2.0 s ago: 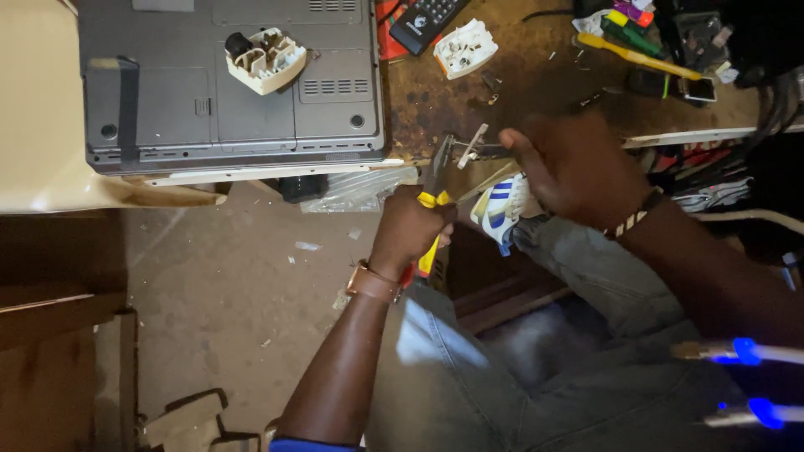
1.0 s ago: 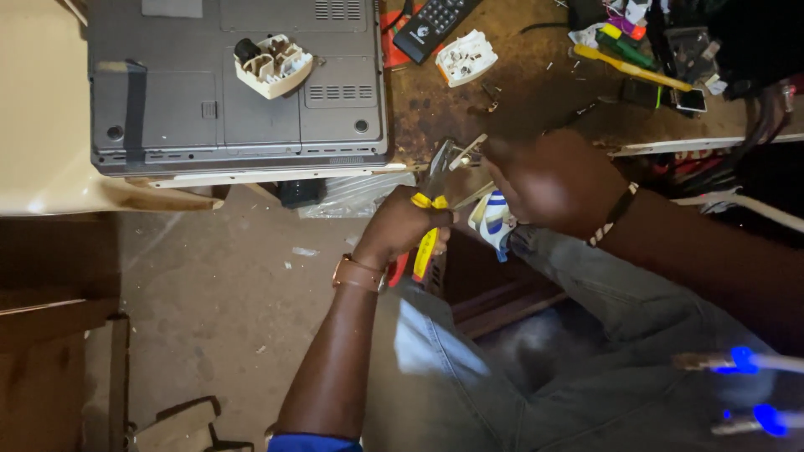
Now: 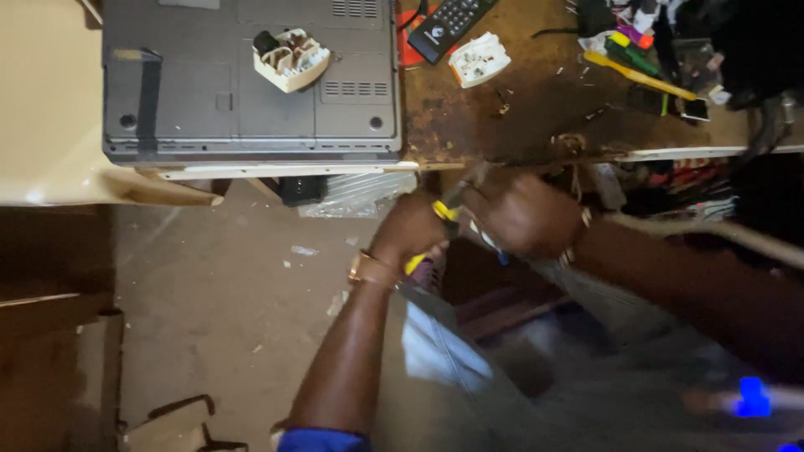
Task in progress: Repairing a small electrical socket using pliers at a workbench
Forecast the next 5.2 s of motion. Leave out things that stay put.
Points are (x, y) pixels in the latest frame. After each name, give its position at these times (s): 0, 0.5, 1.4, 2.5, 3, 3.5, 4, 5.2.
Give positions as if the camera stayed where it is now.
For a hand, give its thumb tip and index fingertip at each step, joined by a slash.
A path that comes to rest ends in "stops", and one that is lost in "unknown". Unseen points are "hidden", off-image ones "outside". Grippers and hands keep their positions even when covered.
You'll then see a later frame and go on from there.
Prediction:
red and yellow pliers: (445, 208) (464, 212) (462, 210) (432, 196) (419, 173) (419, 173) (420, 174) (405, 170)
small black screwdriver: hidden hidden (531, 167) (547, 142) (526, 166) (517, 169) (520, 170) (530, 164)
brass plug pin with fuse: (487, 162) (503, 174) (508, 173) hidden (489, 171) (484, 178) (483, 178) (484, 170)
left hand: (451, 237)/(448, 224) (488, 234)/(486, 235) (497, 237)/(487, 237) (458, 205)/(467, 199) (456, 187)/(461, 162) (461, 191)/(456, 171) (461, 194)/(454, 168) (454, 182)/(448, 156)
right hand: (471, 225)/(455, 199) (524, 172)/(527, 164) (489, 175)/(505, 158) (526, 138)/(519, 129) (498, 176)/(487, 167) (515, 186)/(476, 167) (489, 189)/(484, 175) (491, 182)/(500, 170)

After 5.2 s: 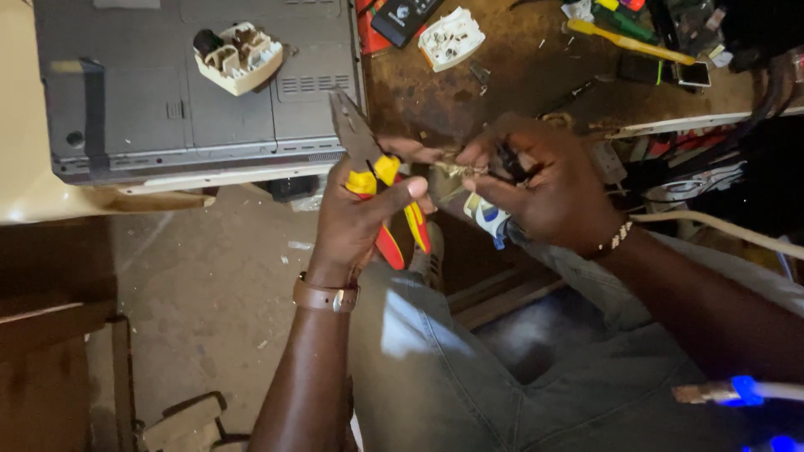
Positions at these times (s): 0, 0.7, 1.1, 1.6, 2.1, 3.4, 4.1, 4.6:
red and yellow pliers: (372, 173) (370, 168) (372, 168) (371, 168) (391, 174) (405, 183) (461, 204) (454, 202)
small black screwdriver: (506, 158) (523, 151) (525, 150) (532, 150) hidden (518, 166) (545, 131) (525, 141)
brass plug pin with fuse: (457, 168) (465, 157) (464, 156) (461, 155) (468, 166) (461, 174) (489, 131) (476, 136)
left hand: (425, 183)/(418, 154) (417, 176)/(412, 151) (416, 175)/(414, 151) (417, 171)/(415, 153) (425, 175)/(437, 154) (453, 187)/(445, 171) (474, 224)/(470, 173) (473, 224)/(463, 176)
right hand: (466, 180)/(473, 167) (476, 174)/(482, 156) (479, 171)/(484, 156) (481, 171)/(485, 152) (476, 178)/(481, 158) (473, 180)/(479, 170) (499, 140)/(507, 127) (481, 147)/(489, 138)

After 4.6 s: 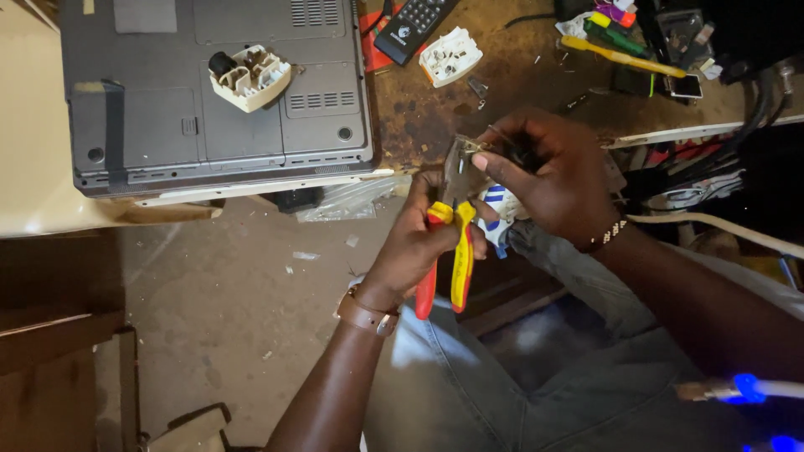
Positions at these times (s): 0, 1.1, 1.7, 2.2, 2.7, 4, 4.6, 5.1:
red and yellow pliers: (452, 210) (386, 193) (427, 200) (422, 192) stops
small black screwdriver: (518, 151) hidden hidden hidden (517, 157) (479, 152) (481, 157) (474, 158)
brass plug pin with fuse: (471, 147) (364, 129) (429, 144) (442, 137) (453, 143) (456, 145) (458, 146) (462, 149)
left hand: (471, 231)/(460, 185) (408, 180)/(401, 158) (435, 208)/(439, 162) (465, 212)/(447, 214) (473, 198)/(460, 212) (464, 197)/(453, 214) (454, 200)/(442, 217) (444, 203)/(438, 196)
right hand: (476, 157)/(484, 149) (434, 234)/(450, 227) (420, 312)/(436, 319) (501, 215)/(489, 179) (506, 165)/(526, 161) (491, 168)/(492, 156) (514, 189)/(489, 151) (492, 180)/(488, 158)

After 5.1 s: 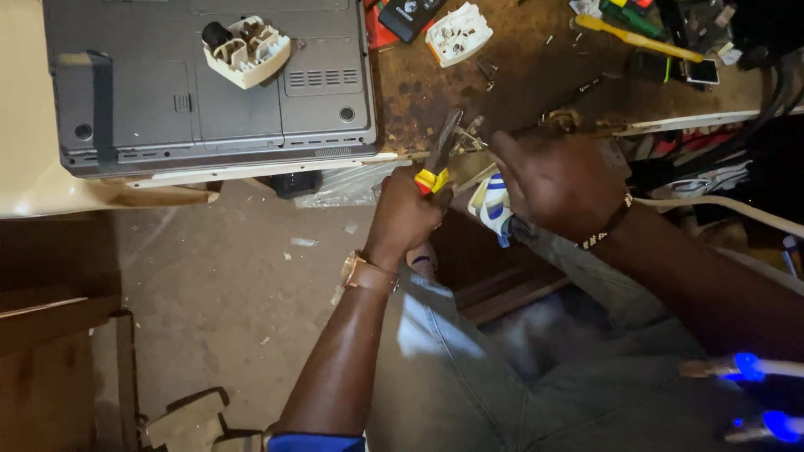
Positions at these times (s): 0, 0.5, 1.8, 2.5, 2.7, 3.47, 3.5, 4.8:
left hand: (449, 191)/(442, 183) (447, 190)/(439, 188) (451, 194)/(451, 198) (451, 194)/(451, 198) (445, 187)/(438, 186) stops
right hand: (501, 167)/(496, 144) (494, 153)/(492, 174) (496, 163)/(481, 128) (497, 153)/(495, 142) (497, 157)/(507, 153) (492, 143)/(497, 151) (489, 143)/(496, 147) (489, 154)/(496, 150)

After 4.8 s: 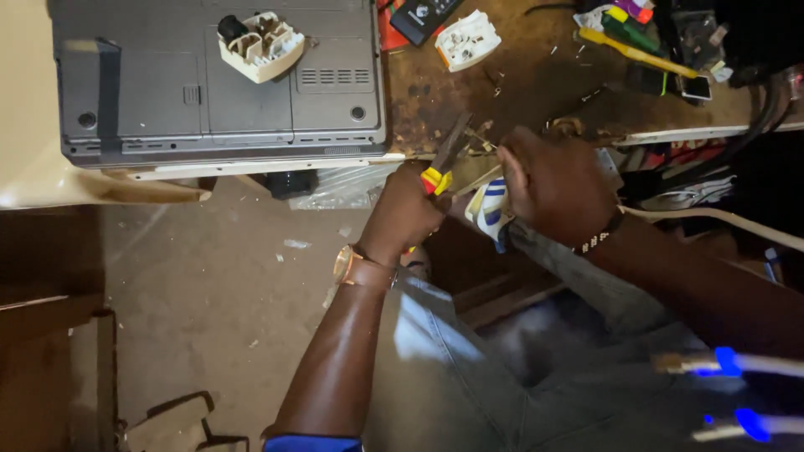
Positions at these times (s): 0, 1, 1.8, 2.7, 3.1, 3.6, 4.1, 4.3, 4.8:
red and yellow pliers: (436, 178) (441, 180) (446, 180) (432, 164) (422, 166) (415, 163) (413, 163) (412, 161) (434, 164)
small black screwdriver: (492, 146) (549, 150) (542, 154) (550, 146) (526, 181) (546, 164) (537, 161) (544, 159) (564, 140)
brass plug pin with fuse: (480, 137) (489, 142) (491, 135) (495, 146) (487, 170) (482, 171) (494, 151) (496, 150) (523, 129)
left hand: (459, 198)/(442, 184) (451, 187)/(447, 179) (457, 194)/(468, 168) (467, 180)/(468, 166) (478, 184)/(463, 158) (466, 173)/(453, 152) (461, 170)/(454, 155) (456, 168)/(453, 152) (465, 173)/(466, 166)
right hand: (498, 156)/(504, 153) (530, 155)/(525, 134) (512, 137)/(502, 151) (525, 142)/(515, 166) (490, 174)/(510, 191) (495, 202)/(506, 160) (492, 163)/(500, 148) (496, 161)/(500, 151) (522, 138)/(528, 136)

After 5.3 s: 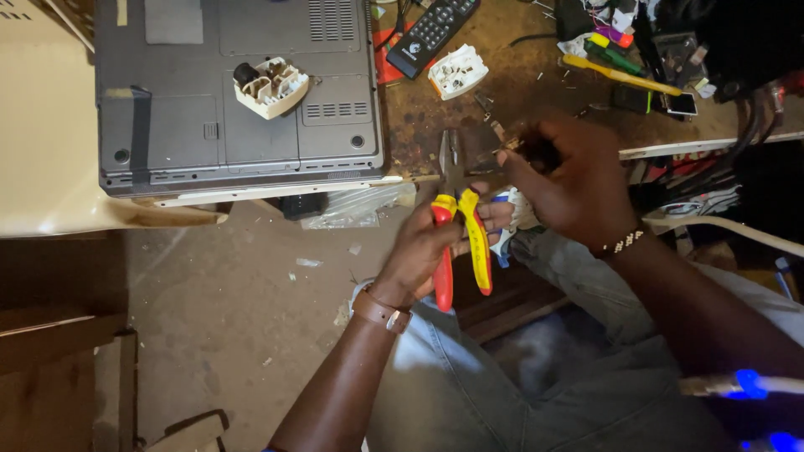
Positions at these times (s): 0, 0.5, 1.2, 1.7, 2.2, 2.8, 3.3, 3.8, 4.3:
red and yellow pliers: (456, 201) (469, 211) (460, 209) (431, 195) stops
small black screwdriver: (541, 151) (533, 153) (515, 168) (540, 151) (506, 164) (501, 167) (477, 163) (471, 165) (484, 169)
brass plug pin with fuse: (505, 141) (497, 142) (479, 155) (457, 148) (447, 153) (448, 153) (451, 154) (454, 154) (456, 159)
left hand: (467, 235)/(486, 187) (479, 248)/(504, 197) (488, 237)/(496, 215) (457, 221)/(460, 212) (437, 215)/(440, 207) (433, 214)/(444, 206) (435, 212)/(446, 208) (431, 213)/(443, 208) (432, 221)/(433, 206)
right hand: (510, 148)/(517, 155) (508, 151)/(510, 152) (481, 162)/(489, 156) (529, 161)/(519, 138) (494, 174)/(495, 168) (489, 171)/(491, 171) (497, 149)/(500, 194) (476, 169)/(485, 193) (496, 155)/(493, 185)

